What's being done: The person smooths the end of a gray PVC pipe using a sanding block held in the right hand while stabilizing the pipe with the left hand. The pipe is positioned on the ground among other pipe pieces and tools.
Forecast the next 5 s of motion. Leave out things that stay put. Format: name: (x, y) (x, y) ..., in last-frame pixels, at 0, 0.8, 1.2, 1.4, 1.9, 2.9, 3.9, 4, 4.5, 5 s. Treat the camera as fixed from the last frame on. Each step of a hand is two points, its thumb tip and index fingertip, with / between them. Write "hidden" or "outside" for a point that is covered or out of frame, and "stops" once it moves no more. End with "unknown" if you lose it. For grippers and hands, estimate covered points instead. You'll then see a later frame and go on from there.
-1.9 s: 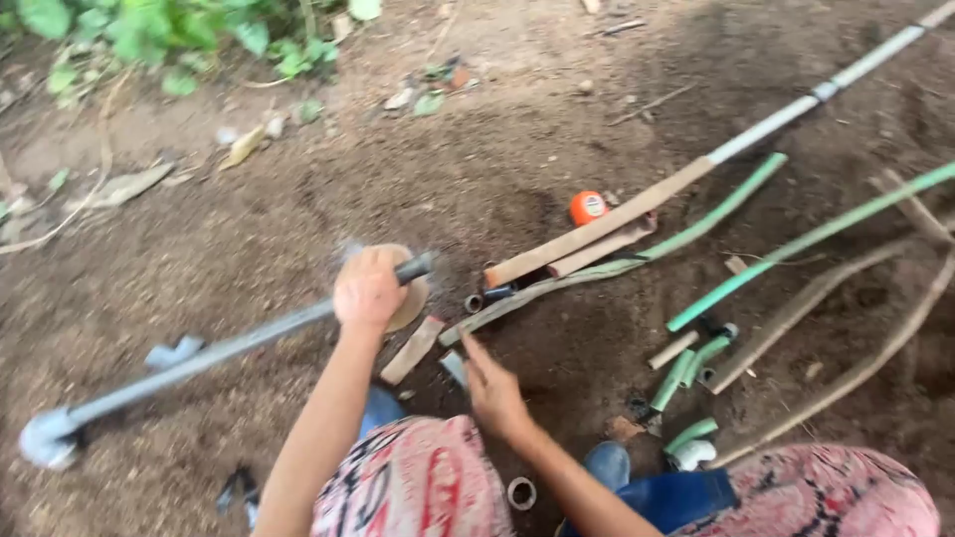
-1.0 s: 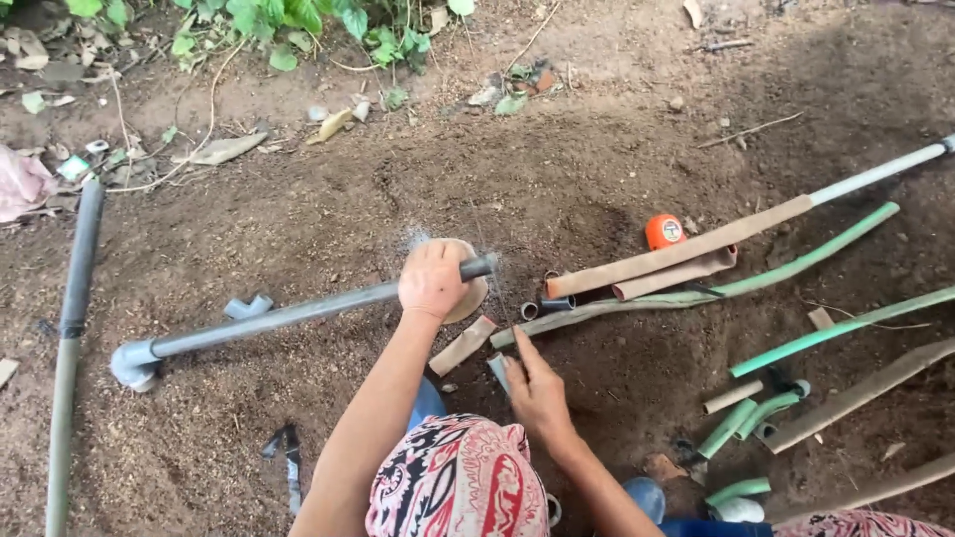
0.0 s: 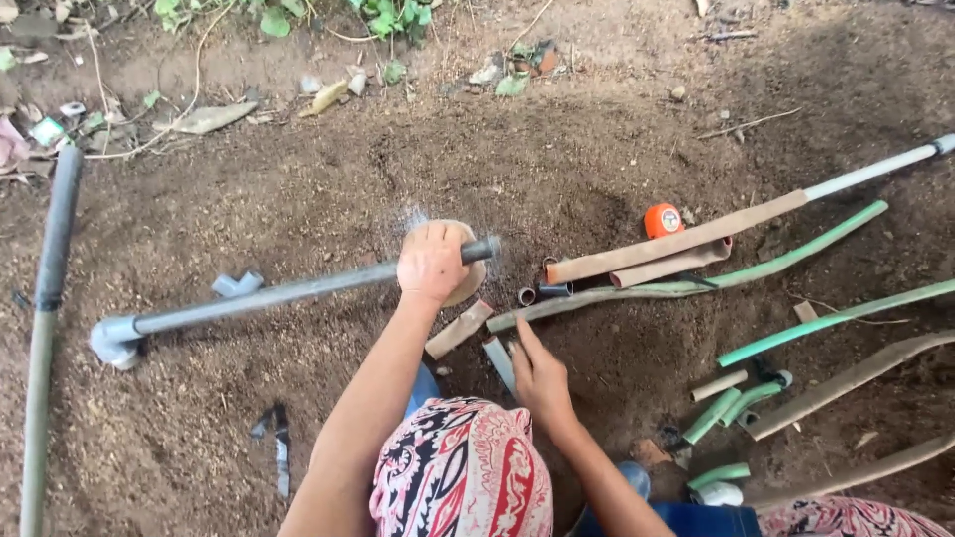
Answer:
thin hacksaw blade: (512, 298) (511, 293) (513, 299) (515, 304) (514, 308) (507, 278) (512, 310) (511, 308) (506, 294) (507, 299)
right hand: (515, 354)/(517, 317) (515, 351)/(519, 314) (514, 356)/(519, 321) (519, 360)/(521, 321) (520, 367)/(523, 330) (511, 327)/(513, 290) (520, 378)/(525, 339) (515, 371)/(522, 331) (509, 352)/(512, 316) (507, 361)/(516, 322)

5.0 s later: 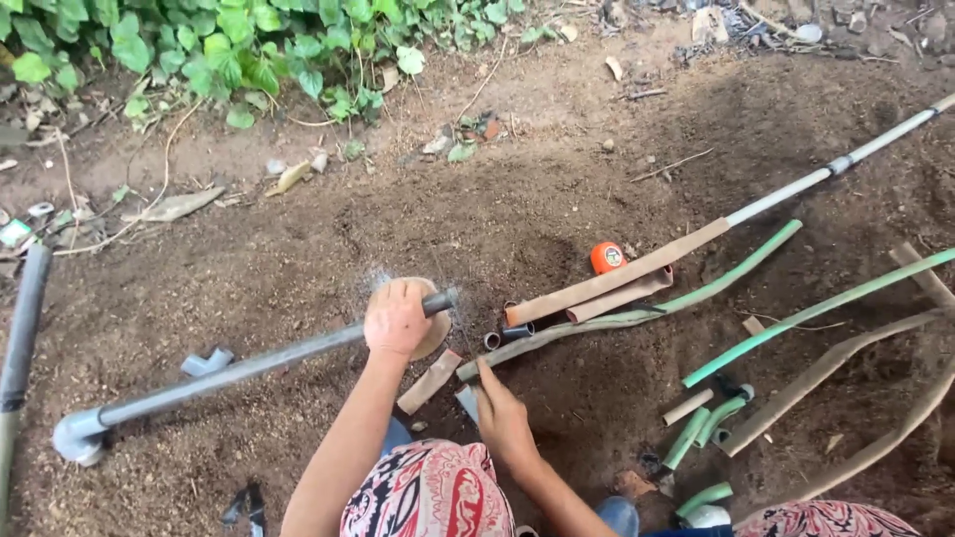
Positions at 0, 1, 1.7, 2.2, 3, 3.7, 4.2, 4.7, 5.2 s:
right hand: (477, 400)/(482, 361) (483, 391)/(484, 354) (493, 412)/(495, 373) (483, 390)/(485, 356) (483, 393)/(484, 357) (488, 416)/(491, 377) (480, 390)/(481, 355) (480, 388)/(483, 351) (487, 410)/(489, 373)

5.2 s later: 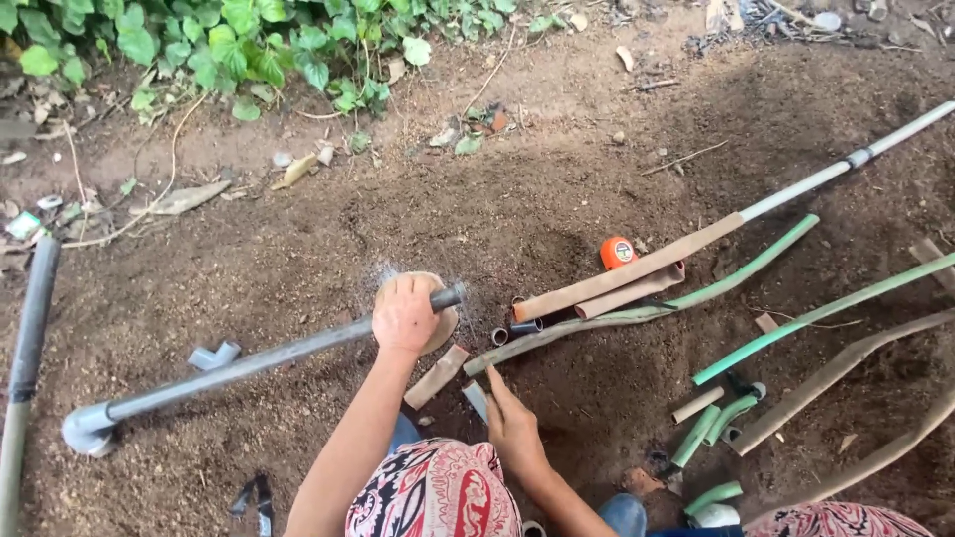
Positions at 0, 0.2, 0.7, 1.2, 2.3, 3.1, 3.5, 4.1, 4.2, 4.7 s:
right hand: (489, 407)/(491, 371) (484, 386)/(485, 350) (484, 389)/(488, 352) (492, 413)/(494, 376) (481, 380)/(480, 342) (484, 395)/(487, 355) (484, 398)/(487, 358) (481, 407)/(493, 364) stops

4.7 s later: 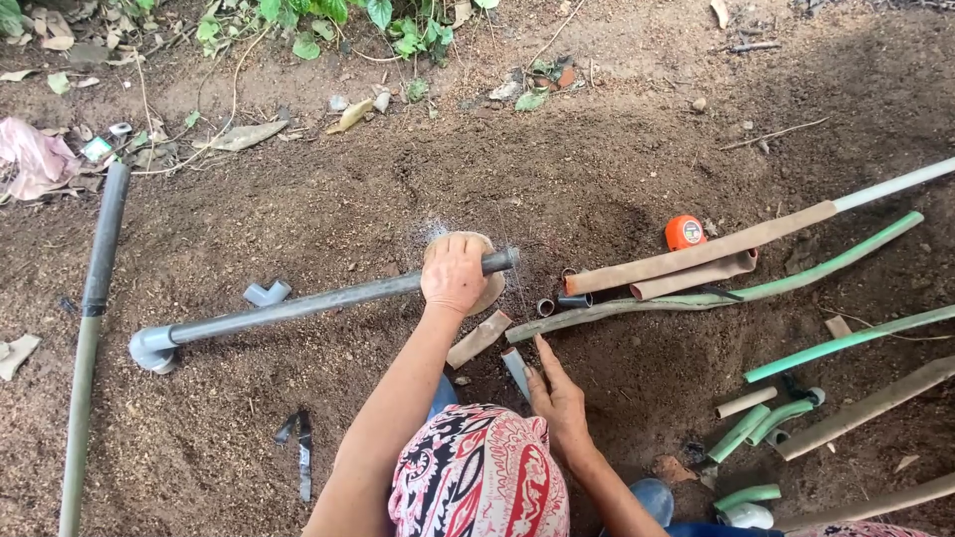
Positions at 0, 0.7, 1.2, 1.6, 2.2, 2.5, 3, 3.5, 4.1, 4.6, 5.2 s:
thin hacksaw blade: (528, 315) (529, 313) (528, 313) (528, 308) (528, 316) (528, 315) (528, 303) (528, 305) (529, 303) (524, 292) (530, 318)
right hand: (527, 379)/(538, 336) (528, 375)/(537, 336) (530, 375)/(540, 336) (527, 367)/(537, 329) (530, 378)/(540, 339) (531, 378)/(539, 339) (527, 359)/(534, 324) (524, 361)/(532, 325) (529, 359)/(537, 323) (524, 347)/(531, 312) (532, 376)/(537, 337)

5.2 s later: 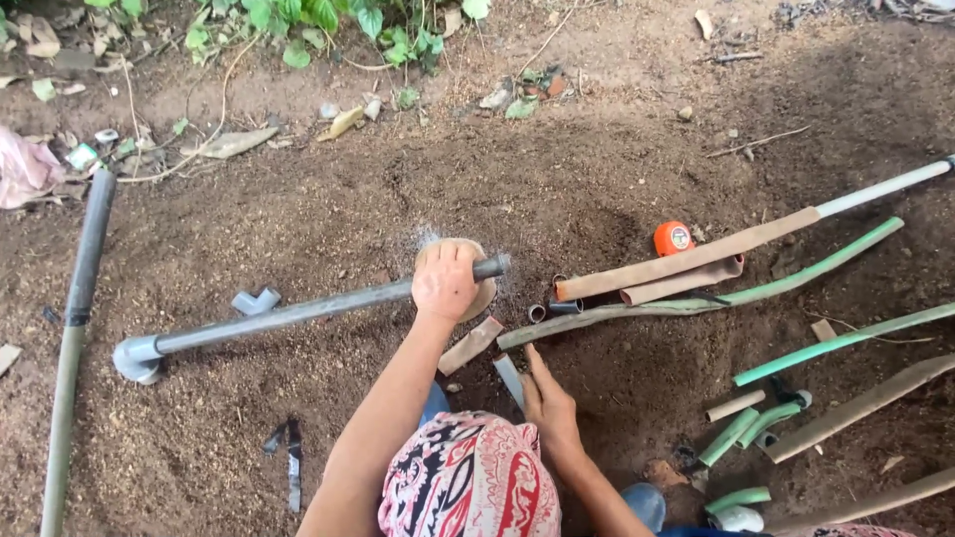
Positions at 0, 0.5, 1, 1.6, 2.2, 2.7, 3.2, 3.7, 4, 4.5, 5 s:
thin hacksaw blade: (519, 324) (517, 308) (517, 318) (519, 321) (510, 291) (515, 304) (518, 319) (518, 318) (517, 319) (518, 319) (517, 302)
right hand: (522, 381)/(527, 342) (519, 363)/(526, 327) (517, 379)/(525, 337) (525, 383)/(528, 343) (513, 339)/(517, 302) (517, 359)/(520, 323) (525, 379)/(527, 341) (524, 381)/(531, 343) (521, 383)/(530, 343) (521, 383)/(531, 342) (519, 353)/(524, 317)

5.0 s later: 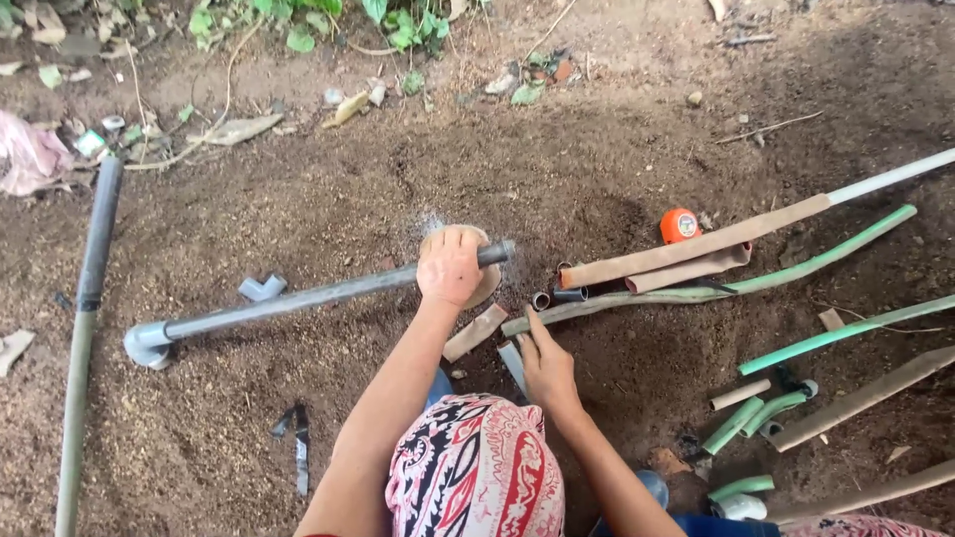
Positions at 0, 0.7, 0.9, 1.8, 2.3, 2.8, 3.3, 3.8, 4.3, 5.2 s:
right hand: (523, 342)/(528, 306) (525, 371)/(534, 333) (519, 348)/(528, 313) (522, 355)/(526, 320) (526, 369)/(531, 331) (526, 357)/(528, 321) (522, 334)/(525, 299) (524, 351)/(528, 315) (529, 368)/(534, 331) (524, 356)/(530, 319)

